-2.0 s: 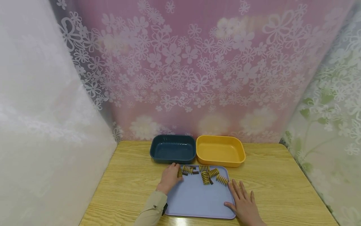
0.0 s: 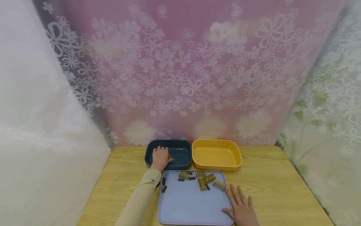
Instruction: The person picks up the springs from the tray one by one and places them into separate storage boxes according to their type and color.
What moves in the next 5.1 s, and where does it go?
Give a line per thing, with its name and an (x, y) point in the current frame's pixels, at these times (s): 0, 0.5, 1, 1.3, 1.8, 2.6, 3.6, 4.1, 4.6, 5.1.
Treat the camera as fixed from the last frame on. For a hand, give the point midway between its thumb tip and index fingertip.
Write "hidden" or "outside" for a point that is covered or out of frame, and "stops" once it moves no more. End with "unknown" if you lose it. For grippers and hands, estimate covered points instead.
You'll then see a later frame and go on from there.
small brown spring: (181, 180) (181, 180) (181, 180) (181, 180) (181, 180) (181, 180) (181, 180) (181, 184) (182, 189) (181, 197)
left hand: (174, 155) (173, 157) (174, 157) (175, 153) (181, 152) (183, 162) (187, 173) (188, 176) (188, 175) (189, 171)

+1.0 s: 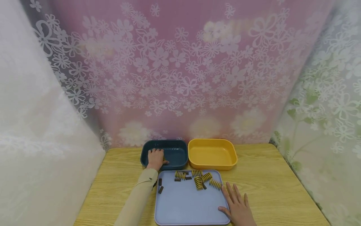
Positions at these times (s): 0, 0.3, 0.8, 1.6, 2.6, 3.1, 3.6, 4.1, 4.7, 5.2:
large yellow spring: (180, 175) (180, 175) (180, 175) (180, 175) (180, 175) (182, 176) (182, 176) (184, 172) (179, 158) (178, 155)
small brown spring: (177, 180) (177, 180) (177, 180) (177, 180) (177, 180) (178, 184) (178, 189) (178, 197) stops
left hand: (170, 157) (171, 153) (177, 152) (179, 162) (183, 173) (184, 176) (184, 175) (185, 171) (181, 158) (181, 155)

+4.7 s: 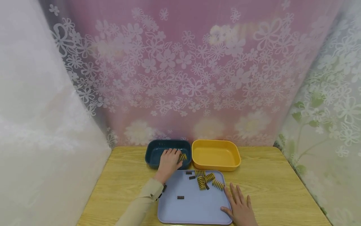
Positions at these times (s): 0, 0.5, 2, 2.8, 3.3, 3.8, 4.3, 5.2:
left hand: (185, 158) (185, 155) (185, 160) (190, 155) (193, 160) (196, 167) (197, 173) (197, 169)

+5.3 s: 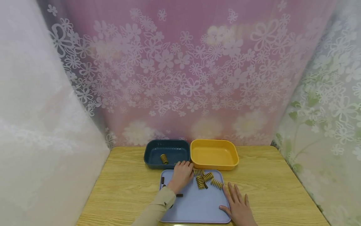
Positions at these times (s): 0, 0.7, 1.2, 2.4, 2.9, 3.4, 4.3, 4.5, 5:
left hand: (196, 168) (203, 157) (206, 155) (208, 157) (212, 156) (203, 164) (191, 172) stops

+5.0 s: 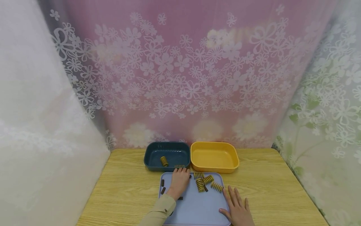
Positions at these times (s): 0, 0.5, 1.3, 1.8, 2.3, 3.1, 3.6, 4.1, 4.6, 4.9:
small brown spring: (190, 177) (191, 171) (199, 159) (206, 157) (204, 163) hidden hidden hidden hidden hidden
left hand: (192, 175) (193, 169) (201, 157) (208, 156) (206, 160) (211, 156) (208, 162) (197, 166) (198, 175) (202, 181)

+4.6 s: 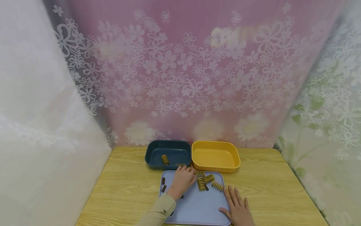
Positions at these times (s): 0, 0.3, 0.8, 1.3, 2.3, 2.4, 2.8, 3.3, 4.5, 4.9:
large yellow spring: (201, 184) (202, 184) (202, 183) (202, 184) (192, 165) (189, 161) (182, 152) (180, 156) hidden (186, 153)
left hand: (199, 174) (203, 180) (205, 183) (205, 183) (195, 164) (193, 161) (186, 152) (184, 155) (189, 153) (189, 159)

